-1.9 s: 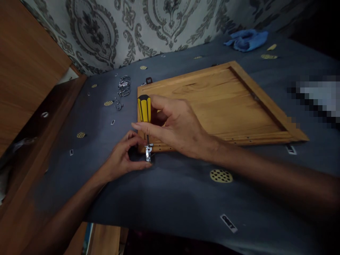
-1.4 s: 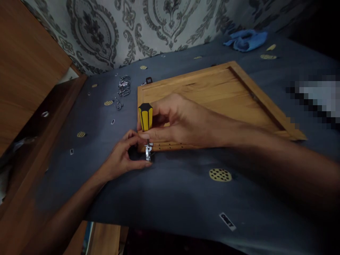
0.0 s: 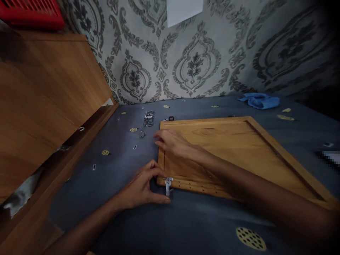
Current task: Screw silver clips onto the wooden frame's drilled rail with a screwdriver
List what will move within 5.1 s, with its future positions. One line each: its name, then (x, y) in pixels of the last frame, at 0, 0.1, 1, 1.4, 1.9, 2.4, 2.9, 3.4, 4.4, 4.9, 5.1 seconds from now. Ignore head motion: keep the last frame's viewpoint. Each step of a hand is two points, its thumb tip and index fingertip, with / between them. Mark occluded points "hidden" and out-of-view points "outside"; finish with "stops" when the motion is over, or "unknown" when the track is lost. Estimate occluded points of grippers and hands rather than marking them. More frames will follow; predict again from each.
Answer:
yellow and black screwdriver: (192, 153) (192, 152) (192, 152) (192, 152) (192, 152) (192, 152) (192, 152) (192, 152) (191, 149) (193, 148) (186, 149)
small screw: hidden hidden (152, 135) (171, 160) (174, 172) (169, 181) (168, 181) (168, 181) hidden hidden hidden
right hand: (153, 143)/(154, 137) (146, 140)/(146, 134) (149, 135)/(151, 134) (171, 163)/(169, 162) (172, 174)/(174, 175) (172, 182)/(168, 184) (169, 182)/(169, 184) (170, 183)/(163, 181) (193, 161)/(188, 154) (195, 158)/(188, 146) (193, 152)/(188, 140)

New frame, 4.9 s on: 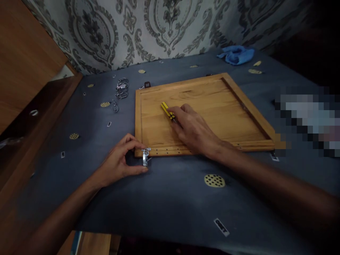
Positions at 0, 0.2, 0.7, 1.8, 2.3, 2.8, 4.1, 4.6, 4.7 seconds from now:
yellow and black screwdriver: (171, 114) (162, 116) (187, 86) (176, 143) (172, 153) (171, 141) (152, 145) (149, 137) (143, 133)
right hand: (173, 124)/(165, 114) (170, 118)/(165, 106) (174, 107)/(170, 90) (156, 148)/(164, 143) (156, 154)/(158, 151) (153, 144)/(161, 143) (153, 151)/(151, 150) (144, 146)/(149, 150) (138, 141)/(146, 143)

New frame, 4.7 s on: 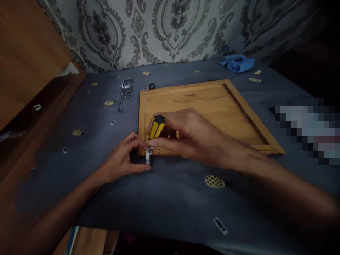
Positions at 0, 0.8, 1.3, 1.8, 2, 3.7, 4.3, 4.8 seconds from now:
yellow and black screwdriver: (156, 130) (149, 131) (156, 124) (148, 122) (148, 120) (149, 122) (151, 122) (164, 139)
right hand: (146, 138)/(153, 141) (146, 142)/(161, 143) (140, 132)/(154, 138) (128, 132)/(153, 134) (142, 131)/(147, 126) (146, 133)/(158, 139) (137, 129)/(163, 131) (150, 142)/(161, 147)

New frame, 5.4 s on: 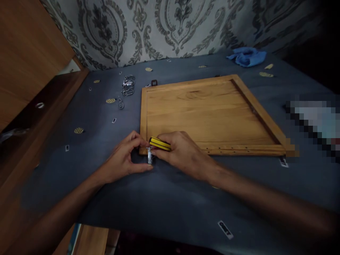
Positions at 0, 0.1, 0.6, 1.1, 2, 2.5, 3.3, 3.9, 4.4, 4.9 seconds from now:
yellow and black screwdriver: (161, 145) (161, 145) (165, 143) (166, 141) (162, 149) (161, 148) (159, 146) (180, 120) (177, 127) (178, 126)
right hand: (153, 150)/(161, 155) (153, 150)/(159, 155) (153, 147)/(166, 153) (150, 146)/(168, 152) (159, 154)/(164, 160) (157, 153)/(164, 158) (154, 154)/(161, 157) (161, 118)/(174, 136) (170, 113)/(186, 142) (170, 112)/(187, 141)

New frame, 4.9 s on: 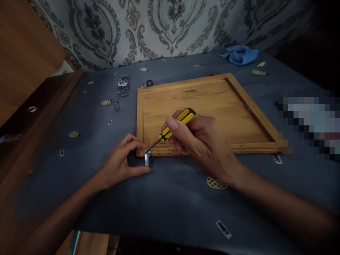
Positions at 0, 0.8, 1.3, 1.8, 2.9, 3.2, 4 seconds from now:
yellow and black screwdriver: (172, 129) (159, 129) (146, 121) hidden (143, 126) (141, 127) (155, 118)
right hand: (162, 116)/(182, 143) (131, 135)/(166, 149) (129, 127)/(138, 135) unknown

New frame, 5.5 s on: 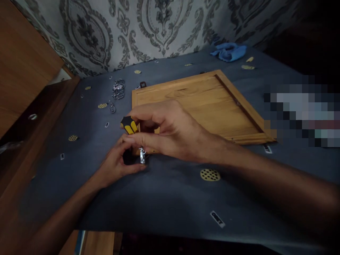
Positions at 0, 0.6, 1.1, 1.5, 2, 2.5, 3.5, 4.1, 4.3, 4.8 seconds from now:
yellow and black screwdriver: (131, 127) (130, 125) (126, 124) (121, 116) (127, 118) (128, 122) (133, 118) (133, 119) (133, 120) (129, 120)
right hand: (122, 138)/(140, 141) (117, 137)/(119, 128) (121, 133)/(113, 119) (108, 123)/(130, 120) (117, 121)/(133, 126) (118, 129)/(130, 130) (114, 115)/(137, 117) (116, 121)/(135, 121) (118, 121)/(137, 120) (119, 131)/(121, 117)

